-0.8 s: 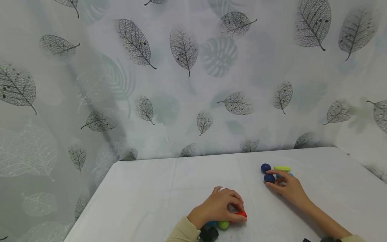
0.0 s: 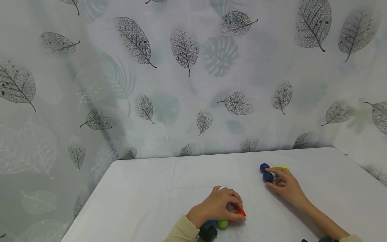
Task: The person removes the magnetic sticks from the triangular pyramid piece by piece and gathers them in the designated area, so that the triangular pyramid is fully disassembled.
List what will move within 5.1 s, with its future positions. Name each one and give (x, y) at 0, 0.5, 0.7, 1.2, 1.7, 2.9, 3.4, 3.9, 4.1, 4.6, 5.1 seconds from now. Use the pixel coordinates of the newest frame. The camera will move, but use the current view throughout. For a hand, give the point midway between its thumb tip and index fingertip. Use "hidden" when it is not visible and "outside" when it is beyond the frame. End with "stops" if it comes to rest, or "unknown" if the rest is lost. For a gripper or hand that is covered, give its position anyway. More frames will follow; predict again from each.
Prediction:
red magnetic stick: (238, 214) (234, 215) (233, 214) (233, 214) (235, 212) (242, 212) (245, 208) (257, 202) (263, 202) (277, 197) (287, 186)
lime green ball: (223, 223) (223, 223) (223, 223) (223, 223) (223, 223) (228, 215) stops
left hand: (244, 216) (241, 218) (238, 218) (241, 211) (240, 211) (234, 217) stops
right hand: (268, 177) (267, 185) (261, 193) (244, 213) (237, 212) (236, 214) (240, 210) (253, 202) (260, 201) (277, 197) (287, 187)

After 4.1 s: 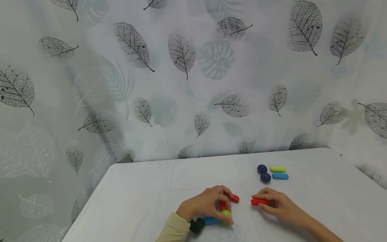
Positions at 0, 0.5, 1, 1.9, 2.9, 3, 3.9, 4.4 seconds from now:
red magnetic stick: (260, 202) (274, 197) (283, 186) (282, 183) stops
red magnetic stick: (233, 198) (233, 198) (233, 198) (230, 193) (236, 194) (238, 195) (242, 200) (245, 199)
red magnetic stick: (223, 206) (223, 206) (223, 206) (223, 202) (230, 203) (232, 204) (236, 211) (234, 210)
light blue magnetic stick: (212, 220) (212, 220) (212, 220) (214, 218) (226, 224) (230, 226) (232, 233) (230, 232)
lime green ball: (226, 215) (226, 215) (226, 215) (227, 214) (239, 216) (242, 217) (245, 225) (243, 224)
left hand: (232, 217) (231, 217) (232, 217) (228, 191) (228, 193) (229, 195) (233, 200) (232, 199)
right hand: (258, 202) (274, 197) (284, 187) (287, 183) (254, 198) (250, 198) (237, 200) (240, 200)

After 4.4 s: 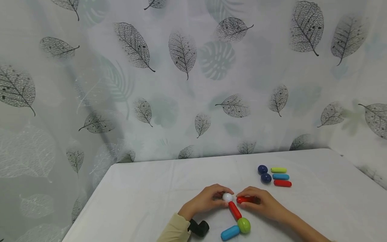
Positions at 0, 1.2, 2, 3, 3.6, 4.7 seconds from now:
red magnetic stick: (245, 200) (285, 195) (288, 191) stops
red magnetic stick: (235, 210) (235, 210) (235, 210) (232, 209) (233, 207) (238, 225)
light blue magnetic stick: (230, 233) (230, 233) (231, 233) (249, 228) (254, 217) (253, 212)
white ball: (227, 198) (227, 198) (227, 198) hidden hidden (236, 239)
lime green ball: (244, 225) (244, 225) (244, 226) (247, 211) (245, 202) (239, 209)
left hand: (233, 200) (232, 200) (232, 201) (239, 210) (239, 203) (245, 211)
right hand: (241, 200) (280, 196) (287, 192) (282, 194) (261, 204) (250, 213)

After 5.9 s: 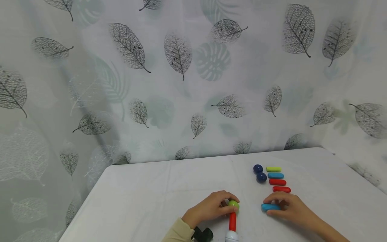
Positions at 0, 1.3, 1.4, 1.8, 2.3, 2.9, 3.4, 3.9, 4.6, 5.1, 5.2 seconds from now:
red magnetic stick: (233, 222) (233, 221) (234, 220) (238, 221) (239, 214) stops
light blue magnetic stick: (271, 207) (286, 197) stops
white ball: (232, 237) (233, 236) (234, 236) (247, 236) (254, 221) (254, 220) (254, 220) (256, 213) (262, 190) stops
lime green ball: (233, 206) (233, 205) (233, 206) (230, 208) (225, 208) stops
left hand: (240, 207) (241, 206) (240, 211) (239, 217) (237, 214) (242, 217) stops
right hand: (267, 208) (282, 197) (282, 196) (282, 196) (273, 204) (252, 220) (253, 220) (254, 213) (261, 192) stops

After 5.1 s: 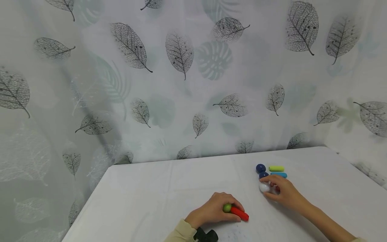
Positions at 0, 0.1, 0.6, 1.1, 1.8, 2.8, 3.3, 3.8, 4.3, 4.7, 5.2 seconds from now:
red magnetic stick: (240, 214) (240, 214) (241, 214) (243, 207) (249, 209) (263, 210) (283, 211) (294, 211) stops
lime green ball: (227, 208) (227, 208) (227, 208) (230, 207) (235, 210) (235, 210) (236, 210) (236, 209) (240, 211) (245, 210) (260, 207)
left hand: (244, 215) (243, 215) (240, 212) (240, 208) (242, 211) (241, 212) (242, 211) (242, 211) (247, 213) (251, 211) (265, 208)
right hand: (264, 188) (264, 188) (264, 186) (255, 196) (244, 210) (259, 211) (277, 211) (291, 211) (294, 210) stops

